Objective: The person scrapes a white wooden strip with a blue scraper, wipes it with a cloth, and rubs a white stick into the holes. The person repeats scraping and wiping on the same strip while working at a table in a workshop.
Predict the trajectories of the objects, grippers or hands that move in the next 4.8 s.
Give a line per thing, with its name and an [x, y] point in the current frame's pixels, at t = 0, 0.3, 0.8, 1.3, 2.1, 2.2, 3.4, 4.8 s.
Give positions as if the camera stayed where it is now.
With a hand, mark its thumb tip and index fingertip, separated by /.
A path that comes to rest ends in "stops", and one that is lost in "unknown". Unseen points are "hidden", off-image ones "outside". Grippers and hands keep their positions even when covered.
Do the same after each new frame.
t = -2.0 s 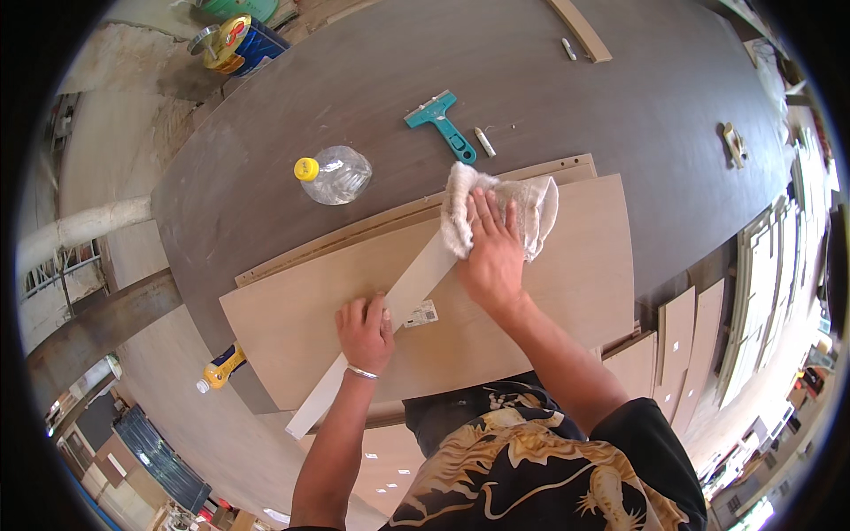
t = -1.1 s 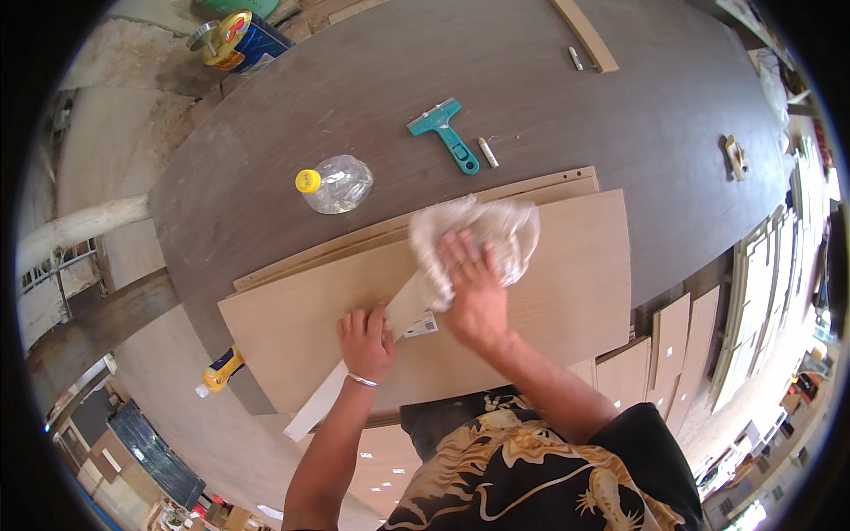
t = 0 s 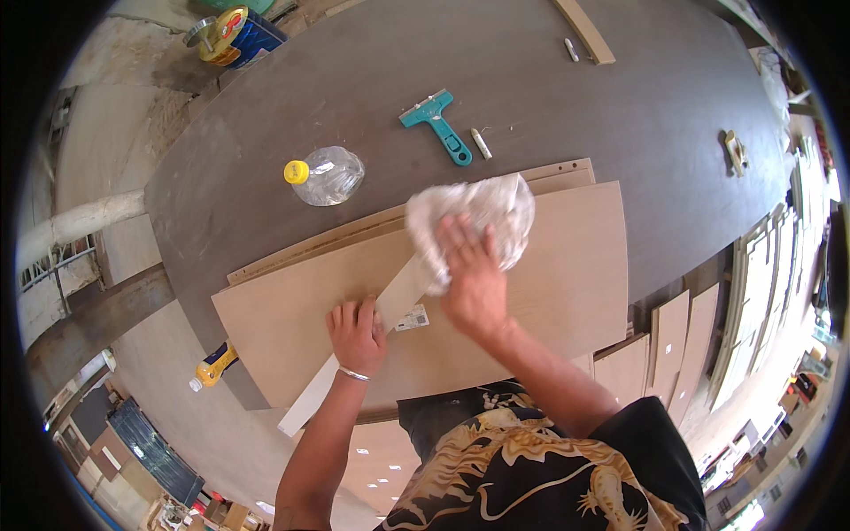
white wooden strip with holes: [389, 305] [389, 306] [391, 305] [390, 309] [392, 309] [392, 309] [395, 313] [413, 337]
white cloth: [473, 223] [479, 224] [477, 216] [474, 215] [494, 208] [490, 214] [589, 132] [590, 135]
left hand: [376, 317]/[371, 297] [375, 316]/[371, 296] [379, 319]/[374, 297] [382, 319]/[377, 297] [380, 320]/[375, 298] [380, 320]/[375, 298] [401, 334]/[372, 308] [414, 354]/[404, 343]
right hand: [444, 274]/[437, 228] [460, 268]/[451, 225] [468, 268]/[452, 219] [459, 262]/[443, 219] [467, 260]/[462, 214] [462, 269]/[454, 223] [577, 166]/[572, 150] [537, 167]/[536, 155]

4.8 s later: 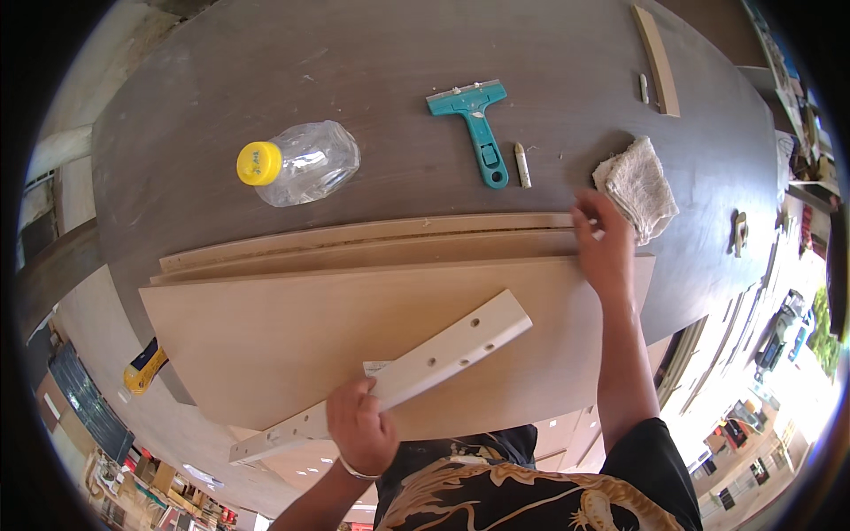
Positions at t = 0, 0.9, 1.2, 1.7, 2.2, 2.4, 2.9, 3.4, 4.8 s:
white wooden strip with holes: [385, 385] [373, 362] [398, 358] [378, 368] [375, 364] [374, 364] [374, 361] [332, 354] [377, 369]
white wax filler stick: [522, 165] [552, 302] [569, 332] [548, 364] [529, 352] [526, 355] [526, 357] [537, 357] [528, 359]
left hand: [382, 401]/[374, 392] [375, 385]/[396, 357] [436, 360]/[433, 328] [486, 339]/[463, 295] [484, 360]/[478, 308] [484, 360]/[483, 321] [484, 358]/[480, 328] [502, 356]/[485, 322] [488, 361]/[477, 327]
right hand: [572, 210]/[573, 194] [559, 307]/[543, 289] [567, 332]/[557, 318] [546, 358]/[539, 350] [533, 346]/[532, 341] [531, 349]/[530, 344] [529, 350]/[527, 346] [524, 348]/[521, 313] [520, 355]/[512, 318]

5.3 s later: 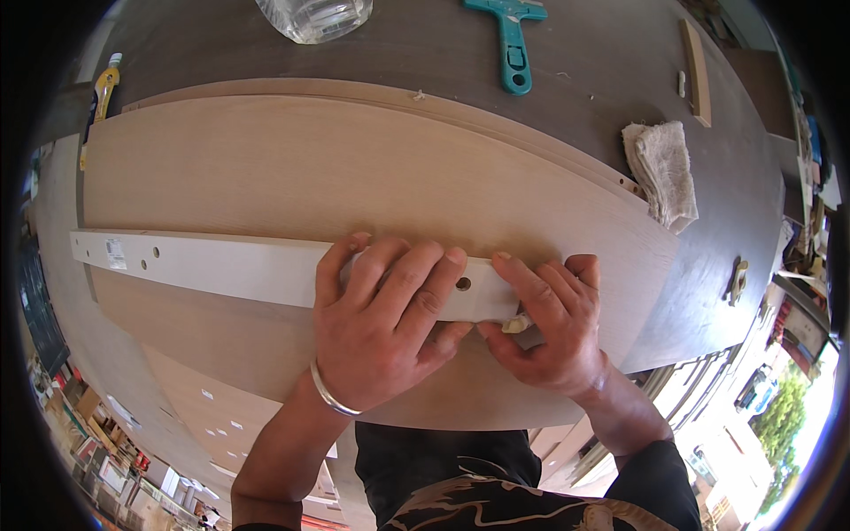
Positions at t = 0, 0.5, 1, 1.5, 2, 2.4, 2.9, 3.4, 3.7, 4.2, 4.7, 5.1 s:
white wooden strip with holes: [292, 273] [292, 272] [282, 271] [276, 272] [279, 272] [279, 271] [278, 271] [255, 269] [255, 264] [262, 267] stops
white wax filler stick: [518, 323] [537, 327] [498, 323] [492, 324] [483, 325] [493, 327] [535, 331] [608, 258] [557, 111] stops
left hand: [451, 321]/[453, 256] [448, 322]/[452, 244] [442, 317]/[432, 247] stops
right hand: [489, 324]/[499, 255] [523, 336]/[537, 305] [511, 334]/[507, 314] [508, 335]/[502, 316] [510, 335]/[498, 318] [511, 331]/[504, 316] [540, 334]/[545, 312] [582, 250]/[585, 217] [566, 115]/[572, 112] [518, 290]/[527, 287] [514, 296]/[525, 302] [508, 302]/[509, 298]

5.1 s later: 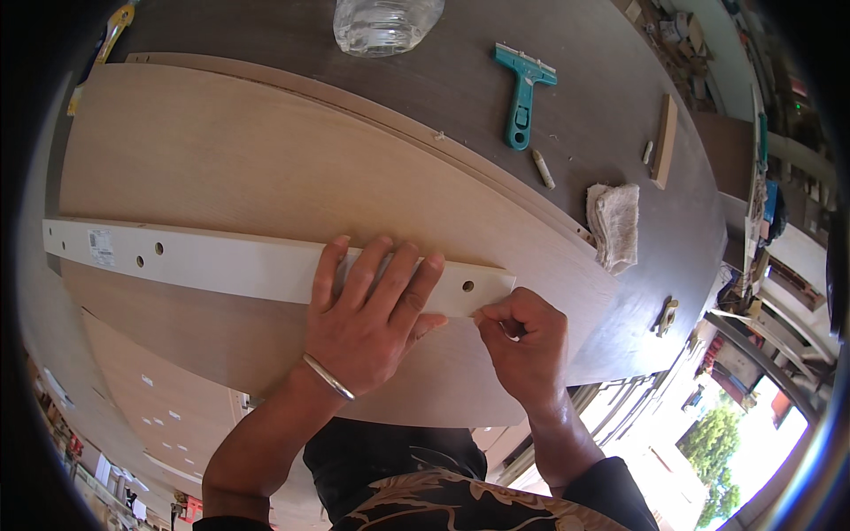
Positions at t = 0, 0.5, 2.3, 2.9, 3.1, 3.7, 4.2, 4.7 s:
white wooden strip with holes: [271, 268] [270, 267] [308, 276] [305, 278] [305, 274] [302, 273] [282, 274] [289, 272]
white cloth: [614, 226] [611, 224] [530, 290] [500, 301] [493, 294] [522, 286] [509, 280] [480, 280]
left hand: [446, 319]/[429, 257] [432, 315]/[425, 254] [445, 290]/[463, 235] [443, 291]/[463, 236] [439, 291]/[463, 235] [427, 286]/[452, 231] [427, 285]/[446, 230] [421, 282]/[440, 228]
right hand: [480, 319]/[483, 316] [621, 258]/[621, 248] [483, 331]/[507, 271] [471, 332]/[483, 276] [463, 330]/[474, 272] [467, 322]/[484, 267] [452, 313]/[469, 261] [442, 316]/[454, 263]

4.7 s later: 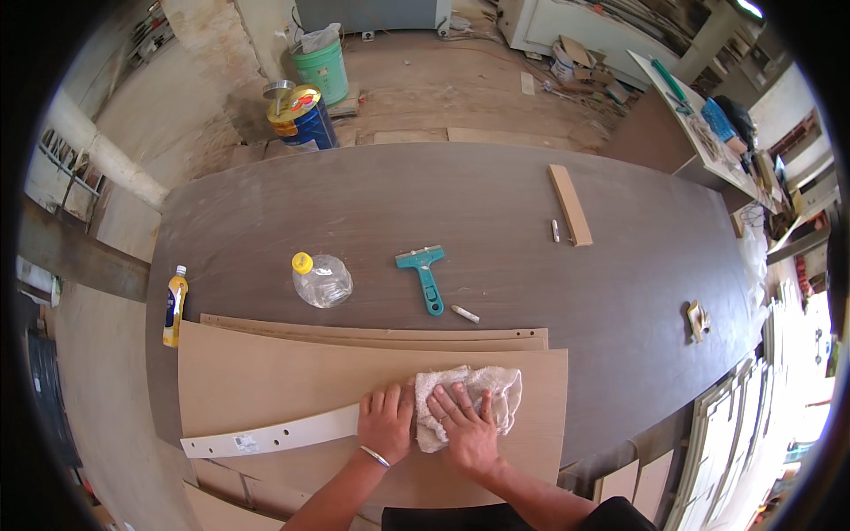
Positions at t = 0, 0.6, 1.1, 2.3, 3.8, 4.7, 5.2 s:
white wooden strip with holes: [335, 425] [337, 424] [341, 422] [343, 421] [343, 421] [363, 415] [361, 417]
white cloth: [467, 401] [510, 379] [460, 417] [496, 389] [464, 400] [612, 341] [574, 317]
left hand: [417, 415]/[410, 381] [421, 414]/[411, 380] [420, 412]/[403, 378] [420, 414]/[404, 380] [420, 412]/[406, 379] [429, 417]/[448, 389] [448, 430]/[466, 403]
right hand: [445, 433]/[435, 397] [496, 408]/[498, 378] [440, 451]/[435, 411] [453, 428]/[450, 391] [450, 437]/[431, 404] [633, 336]/[637, 328] [560, 243]/[568, 234]

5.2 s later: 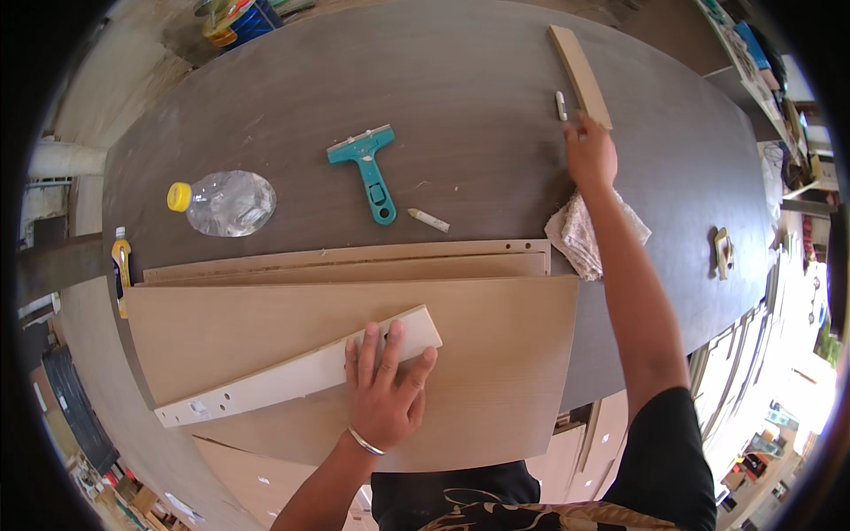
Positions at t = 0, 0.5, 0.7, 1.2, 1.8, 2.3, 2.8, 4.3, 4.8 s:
white wooden strip with holes: [299, 376] [297, 377] [294, 376] [279, 382] stops
short white wax stick: [560, 106] [504, 264] [461, 349] [448, 348] [450, 353] [448, 353] [446, 354] [431, 365] [418, 368]
left hand: [412, 380]/[432, 348] [410, 389]/[429, 361] [393, 380]/[379, 346] [377, 371]/[344, 329] [379, 375]/[350, 334] [379, 374]/[349, 333] [379, 375]/[349, 335] [385, 375]/[353, 332] [364, 374]/[353, 342]
right hand: [567, 124]/[577, 113] [505, 273]/[502, 260] [471, 354]/[459, 345] [458, 353]/[446, 340] [463, 354]/[443, 349] [462, 358]/[439, 348] [458, 357]/[437, 349] [450, 368]/[423, 361] [436, 369]/[410, 359]

